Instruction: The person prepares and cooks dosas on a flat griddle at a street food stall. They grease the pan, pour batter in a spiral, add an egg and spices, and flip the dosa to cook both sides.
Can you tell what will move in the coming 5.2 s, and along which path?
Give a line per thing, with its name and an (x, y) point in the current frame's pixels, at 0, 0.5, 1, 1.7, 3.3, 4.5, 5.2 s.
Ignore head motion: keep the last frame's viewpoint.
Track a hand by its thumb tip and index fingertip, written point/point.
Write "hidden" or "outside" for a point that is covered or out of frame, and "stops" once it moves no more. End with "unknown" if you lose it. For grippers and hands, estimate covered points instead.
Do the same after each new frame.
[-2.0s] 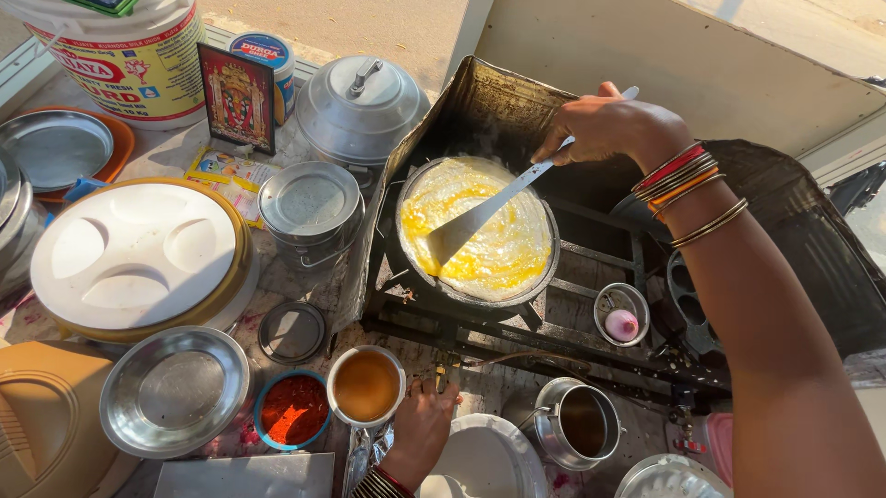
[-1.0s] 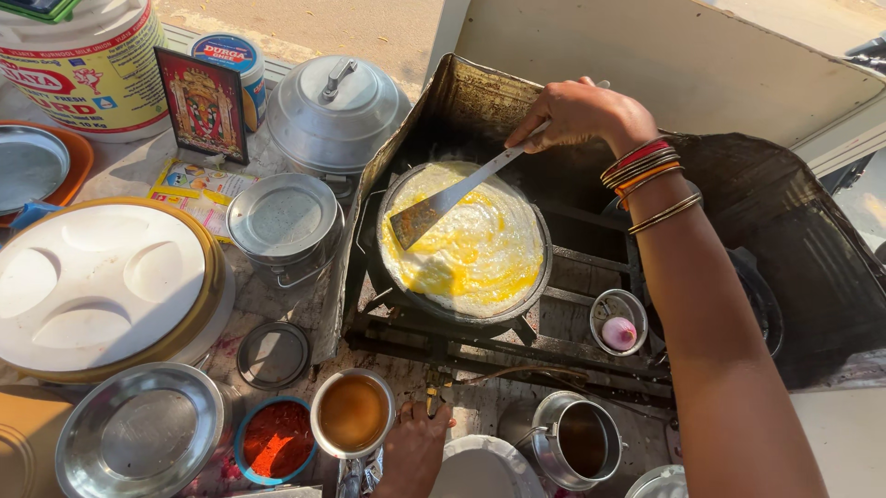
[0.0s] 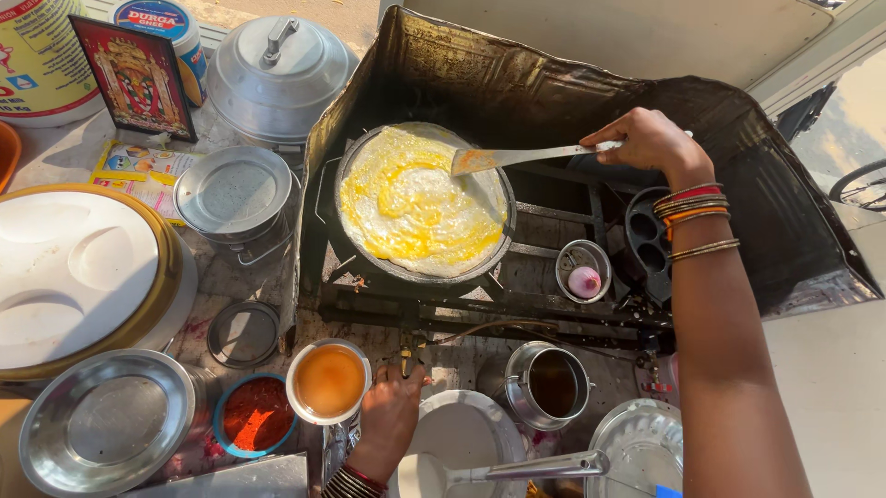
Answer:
long metal spatula: (558, 152) (496, 217) (583, 259) (483, 317) hidden hidden (683, 304)
left hand: (414, 383)/(414, 375) (413, 366)/(411, 359) (414, 360)/(413, 352) (410, 357)/(413, 350) outside (239, 336)/(222, 324) (423, 390)/(423, 381)
right hand: (596, 162)/(580, 138) (542, 236)/(530, 215) (613, 281)/(608, 257) (519, 353)/(507, 326) (277, 392)/(279, 389) (314, 369)/(315, 363) (478, 197)/(479, 187)

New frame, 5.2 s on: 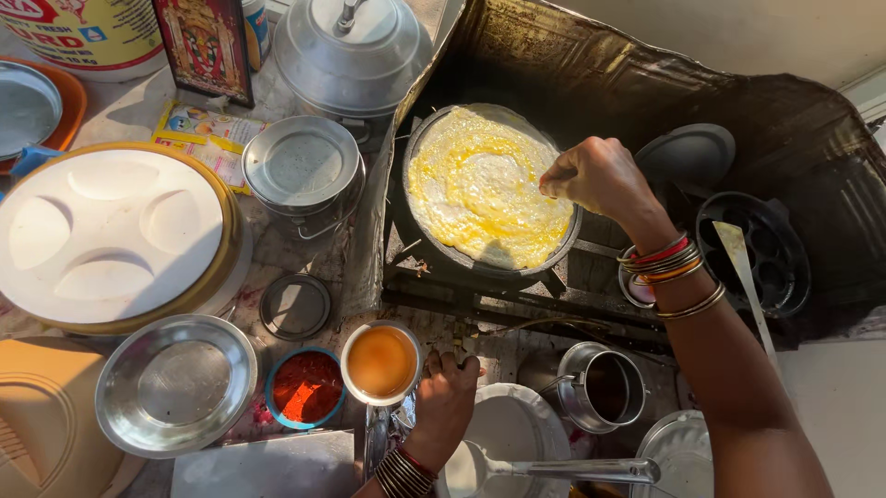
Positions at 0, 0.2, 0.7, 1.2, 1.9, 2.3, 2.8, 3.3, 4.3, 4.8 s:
left hand: (462, 378)/(463, 369) (457, 382)/(461, 368) (459, 382)/(463, 370) (469, 371)/(463, 365) (497, 371)/(494, 357) (491, 360)/(481, 349) (487, 377)/(480, 363) (477, 372)/(466, 366) (464, 386)/(466, 374) (462, 383)/(466, 371)
right hand: (545, 188)/(545, 177) (488, 156)/(484, 148) (552, 150)/(552, 145) (553, 175)/(555, 169) (342, 383)/(332, 377) (323, 396)/(317, 392) (337, 392)/(335, 380) (461, 193)/(455, 182) (479, 149)/(480, 141) (535, 140)/(542, 133)

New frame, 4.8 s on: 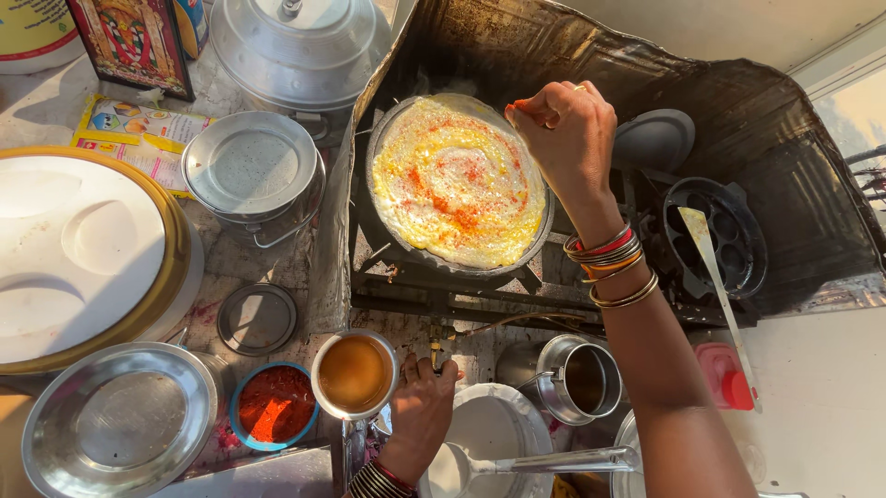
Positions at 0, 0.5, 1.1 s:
long metal spatula: (727, 304) (727, 304) (740, 338)
left hand: (438, 380)/(442, 368) (449, 367)/(437, 364) (430, 352)/(423, 350)
right hand: (502, 130)/(509, 122) (669, 249)/(701, 237) (792, 389)/(805, 363)

